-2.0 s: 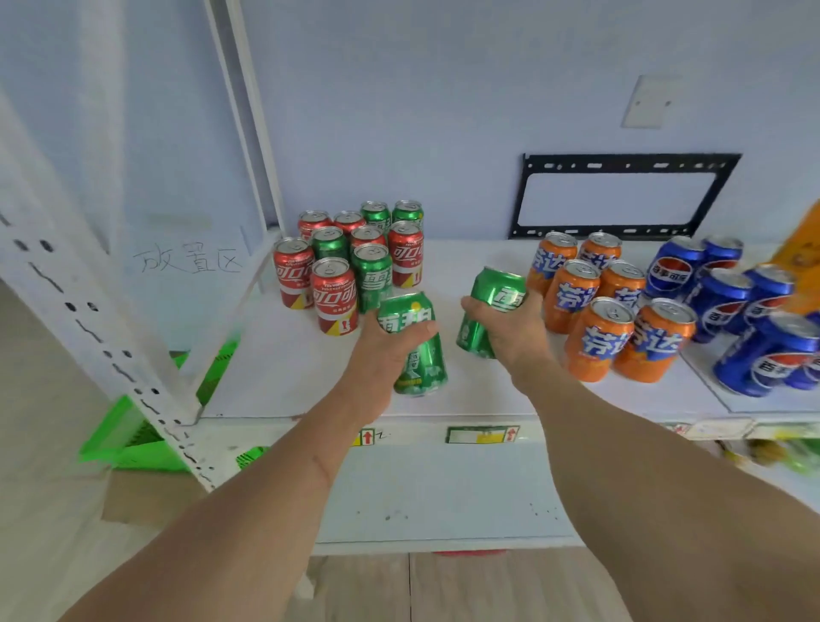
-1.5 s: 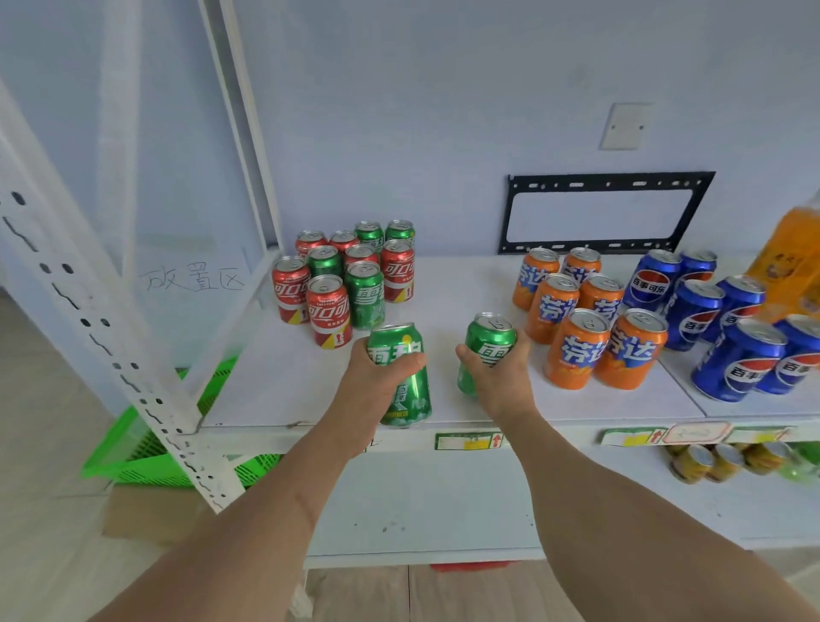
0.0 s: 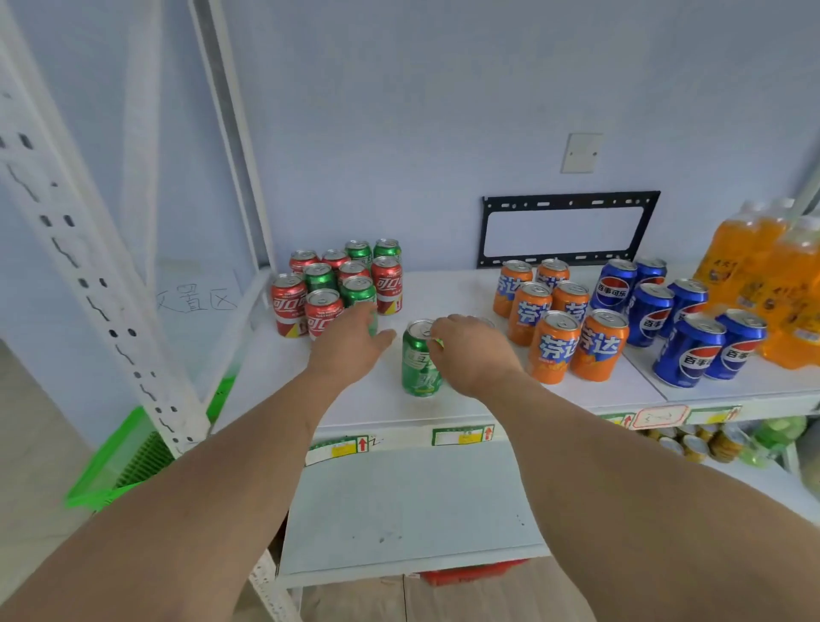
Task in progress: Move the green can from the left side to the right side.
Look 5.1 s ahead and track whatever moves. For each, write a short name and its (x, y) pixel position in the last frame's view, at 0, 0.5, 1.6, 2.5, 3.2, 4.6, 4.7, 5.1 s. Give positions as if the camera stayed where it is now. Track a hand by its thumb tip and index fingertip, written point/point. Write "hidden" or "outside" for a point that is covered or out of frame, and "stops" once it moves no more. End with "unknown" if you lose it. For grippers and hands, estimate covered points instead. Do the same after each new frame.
green Sprite can: (360, 298) (360, 298) (373, 308) (399, 283) (411, 295) (420, 315) stops
green Sprite can: (387, 250) (387, 250) (390, 253) (458, 280) (463, 308) stops
left hand: (394, 330)/(375, 309) (386, 286)/(359, 271) (387, 306)/(363, 287) (413, 269)/(404, 262) (430, 283)/(420, 270) (359, 262)/(344, 252) (347, 269)/(329, 257) (342, 293)/(319, 269)
right hand: (434, 332)/(437, 334) (414, 259)/(424, 250) (378, 257)/(397, 250) (441, 262)/(460, 266) (446, 309)/(471, 290) (387, 257)/(394, 245) (377, 253)/(382, 239) (358, 259)/(363, 233)

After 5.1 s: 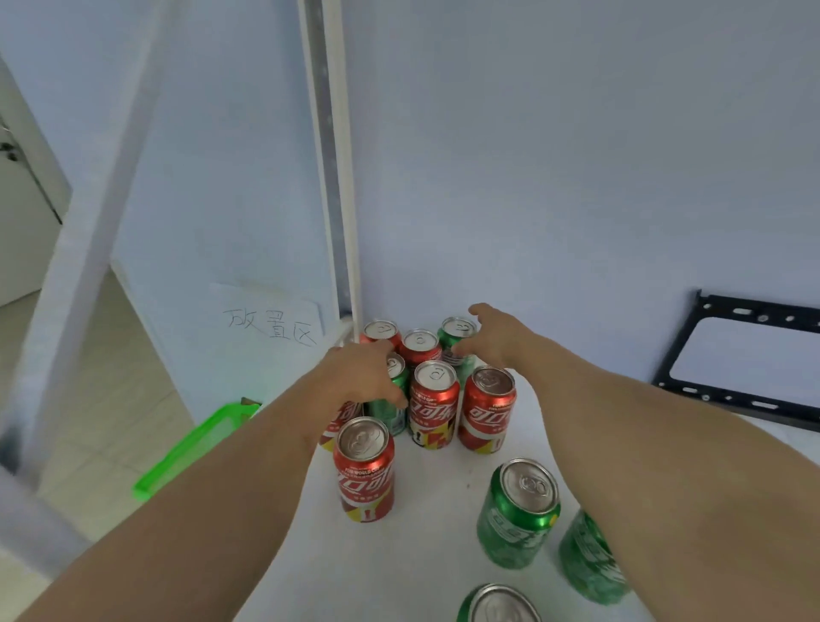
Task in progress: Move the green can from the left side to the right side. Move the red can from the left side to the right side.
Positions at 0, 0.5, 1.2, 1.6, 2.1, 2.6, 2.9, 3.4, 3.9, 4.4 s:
green Sprite can: (388, 396) (385, 383) (481, 344) (525, 375) (544, 387) (540, 416) (539, 419) (522, 433) stops
green Sprite can: (456, 344) (462, 344) (574, 368) (606, 422) (609, 440) (608, 441) (607, 441) (580, 475) stops
red Coca-Cola can: (338, 425) (338, 425) (338, 425) (338, 425) (338, 425) (338, 425) (338, 425) (338, 425) (338, 425) (322, 408)
left hand: (408, 407)/(393, 352) (399, 390)/(394, 343) (492, 333)/(493, 307) (539, 367)/(542, 339) (559, 397)/(564, 349) (562, 441)/(555, 378) (562, 445)/(550, 380) (482, 385)/(482, 354) (331, 370)/(319, 349) (363, 422)/(349, 381)
right hand: (451, 351)/(472, 306) (450, 348)/(475, 322) (572, 342)/(596, 337) (590, 399)/(606, 403) (596, 441)/(627, 401) (608, 451)/(649, 398) (604, 451)/(645, 403) (567, 416)/(579, 370) (367, 430)/(404, 383) (327, 491)/(387, 445)

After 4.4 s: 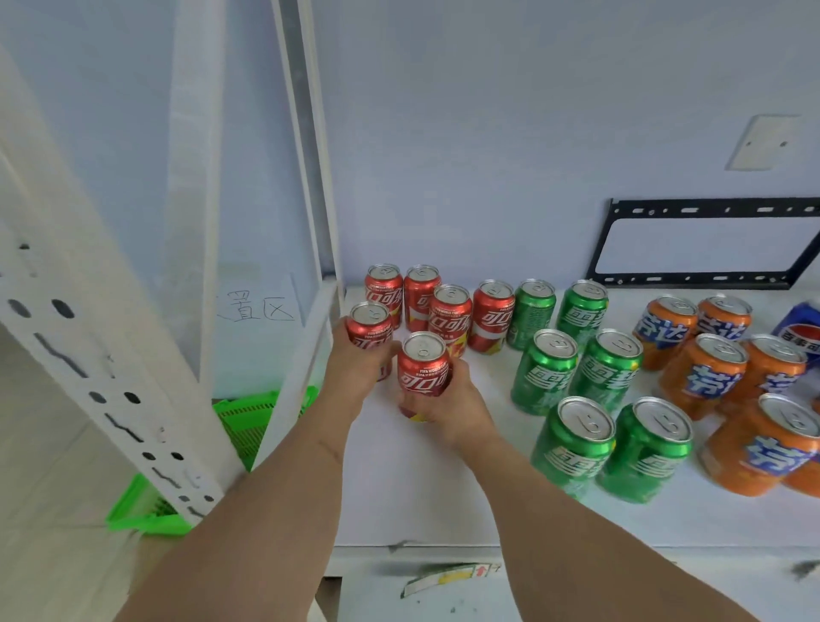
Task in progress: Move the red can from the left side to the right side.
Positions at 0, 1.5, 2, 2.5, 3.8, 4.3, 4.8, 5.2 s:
red Coca-Cola can: (370, 339) (376, 471) stops
red Coca-Cola can: (423, 375) (460, 465) stops
red Coca-Cola can: (448, 319) (448, 319) (448, 319) (448, 319) (409, 331) (376, 370) (386, 380) (382, 383)
red Coca-Cola can: (491, 315) (491, 315) (491, 315) (491, 315) (473, 321) (464, 346) (457, 371) (451, 382)
left hand: (407, 343)/(375, 318) (424, 504)/(379, 431) (397, 474)/(373, 438) (436, 335)/(419, 327) (426, 322)/(419, 303) (397, 364)/(381, 333) (404, 398)/(389, 340) (417, 342)/(406, 320)
right hand: (401, 399)/(433, 355) (459, 530)/(487, 491) (501, 471)/(519, 502) (502, 334)/(509, 342) (468, 321)/(464, 282) (460, 342)/(454, 301) (450, 369)/(452, 319) (438, 401)/(450, 334)

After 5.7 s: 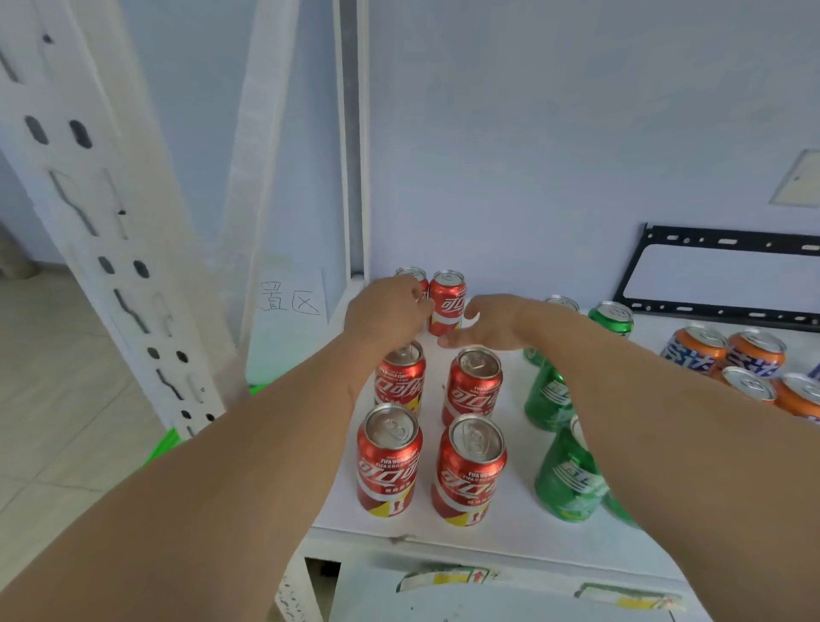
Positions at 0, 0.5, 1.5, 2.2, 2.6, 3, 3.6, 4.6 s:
red Coca-Cola can: (400, 377) (400, 377) (400, 377) (400, 377) (400, 377) (400, 377) (404, 380) (421, 385)
red Coca-Cola can: (411, 283) (410, 299) (415, 310) (415, 323) (414, 325) (412, 328) (409, 319) (409, 319)
red Coca-Cola can: (446, 301) (448, 300) (474, 327) (470, 327) (471, 329) (462, 329) (478, 338) (478, 338)
left hand: (426, 294)/(418, 296) (415, 270)/(387, 258) (433, 301)/(422, 282) (431, 332)/(424, 297) (433, 325)/(421, 299) (429, 330)/(418, 301) (430, 362)/(407, 341) (420, 424)/(406, 400)
right hand: (444, 337)/(460, 313) (444, 305)/(464, 259) (462, 314)/(484, 305) (452, 341)/(481, 302) (455, 333)/(480, 307) (449, 335)/(470, 298) (456, 384)/(465, 337) (436, 504)/(474, 439)

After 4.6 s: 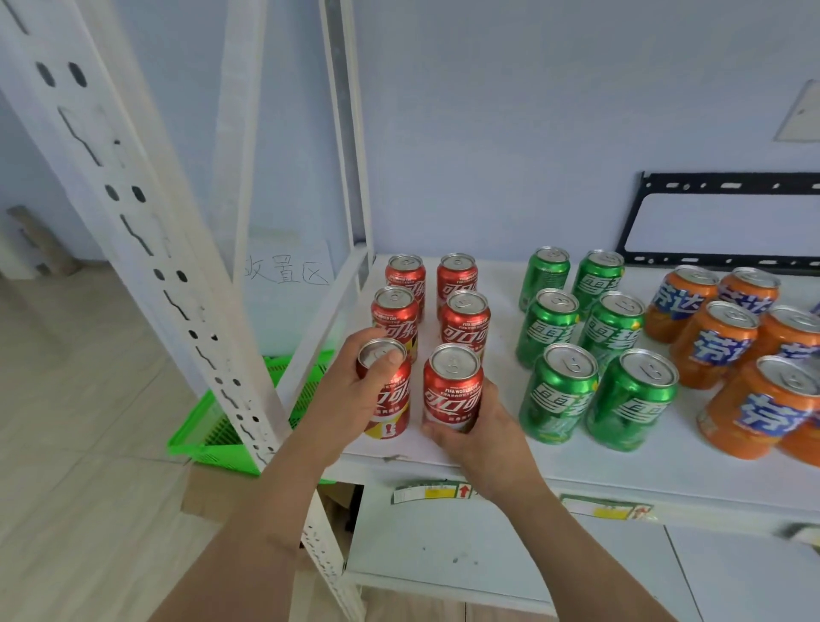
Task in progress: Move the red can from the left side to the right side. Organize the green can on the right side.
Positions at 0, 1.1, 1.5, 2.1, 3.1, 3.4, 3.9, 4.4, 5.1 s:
green Sprite can: (597, 278) (597, 278) (597, 278) (593, 285) (586, 292) (586, 291) (586, 292) (596, 279) (596, 279)
red Coca-Cola can: (384, 387) (398, 397) stops
left hand: (401, 349)/(392, 334) (551, 264)/(539, 240) (572, 243)/(545, 223) (565, 268)/(555, 248) (538, 265)/(558, 253) (554, 269)/(546, 253) (543, 275)/(564, 259) (585, 324)/(565, 287) (616, 325)/(564, 307)
right hand: (421, 423)/(458, 371) (591, 274)/(603, 248) (596, 253)/(618, 233) (584, 272)/(598, 247) (577, 280)/(590, 256) (577, 282)/(593, 255) (576, 277)/(606, 251) (590, 322)/(612, 292) (639, 375)/(650, 334)

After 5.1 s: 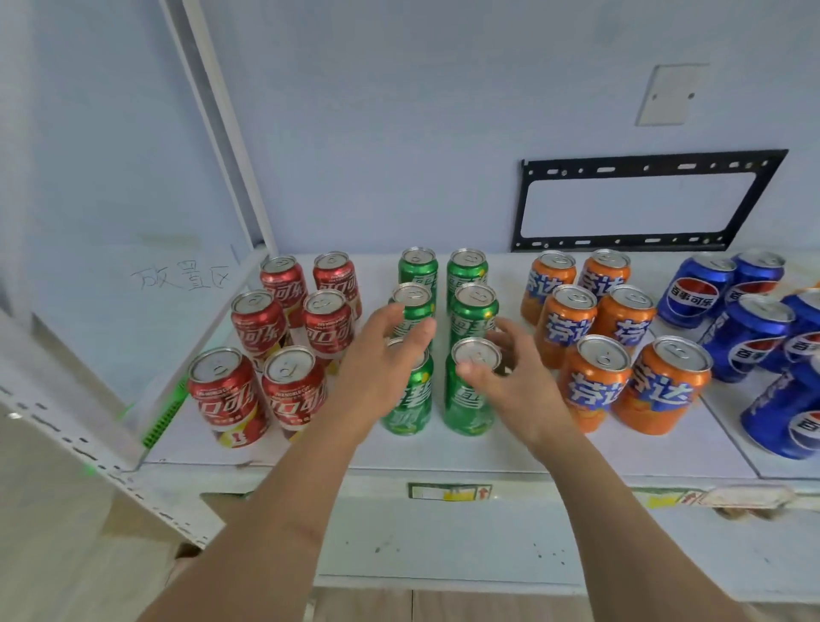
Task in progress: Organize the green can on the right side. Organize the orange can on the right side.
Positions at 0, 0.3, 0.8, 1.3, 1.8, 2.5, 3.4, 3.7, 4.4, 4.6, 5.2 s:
green Sprite can: (409, 389) (413, 388) (417, 384) (437, 417) stops
orange Fanta can: (547, 285) (547, 285) (547, 285) (547, 285) (547, 285) (553, 277) (560, 271) stops
orange Fanta can: (565, 324) (565, 324) (565, 324) (565, 324) (565, 324) (565, 324) (564, 320) (587, 314) stops
orange Fanta can: (592, 382) (592, 382) (592, 382) (592, 382) (592, 382) (592, 382) (592, 382) (592, 382) (591, 391) (593, 393) (609, 413)
orange Fanta can: (662, 385) (662, 385) (662, 385) (662, 385) (662, 385) (662, 385) (662, 385) (662, 385) (664, 389) (666, 394) (678, 401)
left hand: (433, 319)/(407, 302) (432, 364)/(414, 335) (432, 374)/(412, 351) (503, 325)/(487, 306) (585, 240)/(555, 221) (573, 274)/(551, 248) (596, 310)/(572, 280) (659, 315)/(596, 286) (643, 365)/(599, 343) (636, 361)/(602, 345) (756, 306)/(726, 272)
right hand: (452, 366)/(492, 322) (443, 418)/(480, 371) (451, 436)/(488, 392) (546, 338)/(557, 314) (627, 254)/(638, 231) (590, 276)/(592, 247) (616, 304)/(629, 276) (685, 365)/(687, 326) (639, 421)/(660, 370) (640, 426)/(658, 375) (781, 319)/(783, 271)

